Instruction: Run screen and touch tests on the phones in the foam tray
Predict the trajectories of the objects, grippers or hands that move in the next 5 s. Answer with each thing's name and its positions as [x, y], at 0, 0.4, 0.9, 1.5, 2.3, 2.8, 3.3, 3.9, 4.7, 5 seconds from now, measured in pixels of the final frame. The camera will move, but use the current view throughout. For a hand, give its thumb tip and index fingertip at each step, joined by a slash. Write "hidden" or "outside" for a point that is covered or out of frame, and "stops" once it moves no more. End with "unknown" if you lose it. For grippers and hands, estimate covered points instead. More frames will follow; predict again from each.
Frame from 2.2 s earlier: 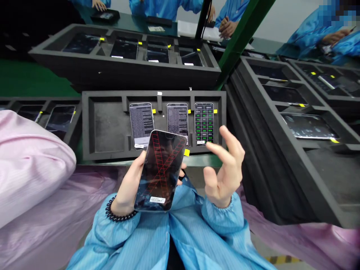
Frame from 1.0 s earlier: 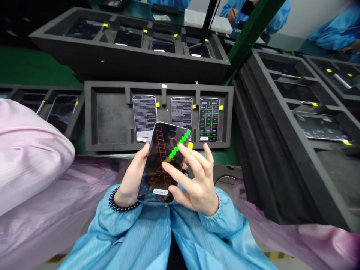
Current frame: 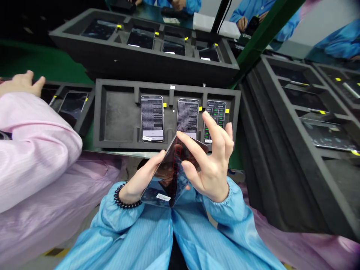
smartphone with white label: [173, 170] [170, 166] [163, 157] [168, 165] [167, 159] [167, 159] [163, 157] [160, 154] [104, 109] [117, 114]
left hand: [167, 150]/[180, 143] [162, 144]/[176, 139] [153, 136]/[176, 139] [159, 143]/[177, 142] [156, 139]/[174, 134] [159, 140]/[183, 147] unknown
right hand: [180, 159]/[177, 134] [175, 176]/[170, 156] [178, 210]/[165, 189] [200, 159]/[193, 139] [170, 188]/[161, 168] [161, 206]/[149, 183] [174, 169]/[168, 150] [181, 230]/[169, 214] [186, 155]/[178, 150] [191, 142]/[183, 141]

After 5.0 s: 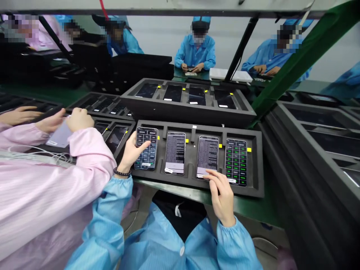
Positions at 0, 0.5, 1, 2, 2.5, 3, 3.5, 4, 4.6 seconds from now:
smartphone with white label: [146, 149] [148, 149] [146, 148] [141, 146] [187, 175] [188, 181] [187, 182] [191, 191] [200, 213]
right hand: [211, 182]/[202, 179] [207, 181]/[201, 178] [206, 181]/[201, 179] [206, 180]/[200, 178] [190, 233]/[181, 210] [187, 242]/[177, 220] [186, 243]/[177, 223] [222, 211]/[219, 192] [234, 240]/[226, 236]

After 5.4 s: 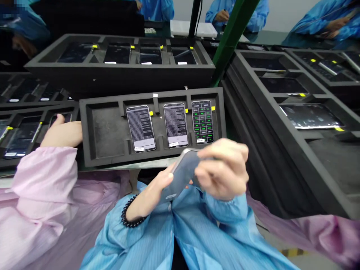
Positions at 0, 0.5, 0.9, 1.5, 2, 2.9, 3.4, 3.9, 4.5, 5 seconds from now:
smartphone with white label: [180, 175] [173, 168] [180, 176] [179, 178] [179, 175] [174, 171] [163, 157] [161, 158] [161, 160] [161, 162]
clear screen film with yellow tab: [180, 175] [174, 168] [161, 147] [157, 151] [151, 155] [174, 171] [163, 157] hidden hidden hidden
left hand: [173, 170]/[190, 170] [164, 156]/[187, 160] [173, 161]/[195, 166] [167, 159]/[193, 159] [167, 158]/[191, 155] [165, 155]/[186, 156] [147, 146]/[165, 138] [146, 148]/[164, 139] [147, 149]/[166, 141] [147, 149]/[169, 147]
right hand: [197, 172]/[194, 173] [190, 154]/[193, 164] [189, 141]/[177, 148] [192, 137]/[173, 143] [191, 136]/[172, 144] [212, 139]/[194, 150] [170, 210]/[157, 190] [166, 211]/[155, 192] [165, 211]/[154, 193] [167, 209]/[157, 191]

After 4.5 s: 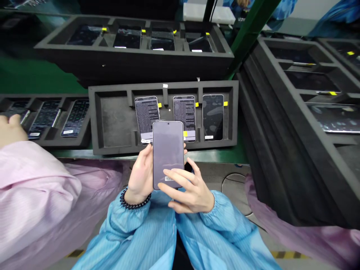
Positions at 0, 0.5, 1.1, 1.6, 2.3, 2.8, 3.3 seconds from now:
smartphone with white label: [168, 154] [168, 156] [169, 158] [169, 158] [170, 157] [139, 138] [119, 123]
left hand: [154, 143]/[174, 136] [155, 143]/[177, 142] [158, 145]/[176, 140] [157, 146]/[174, 137] [157, 147]/[171, 134] [131, 136]/[137, 124] [118, 114]/[112, 106]
right hand: [171, 205]/[160, 187] [173, 204]/[163, 185] [191, 195]/[175, 178] [174, 208]/[162, 189] [194, 178]/[184, 154] [232, 144]/[242, 126] [229, 130]/[233, 123]

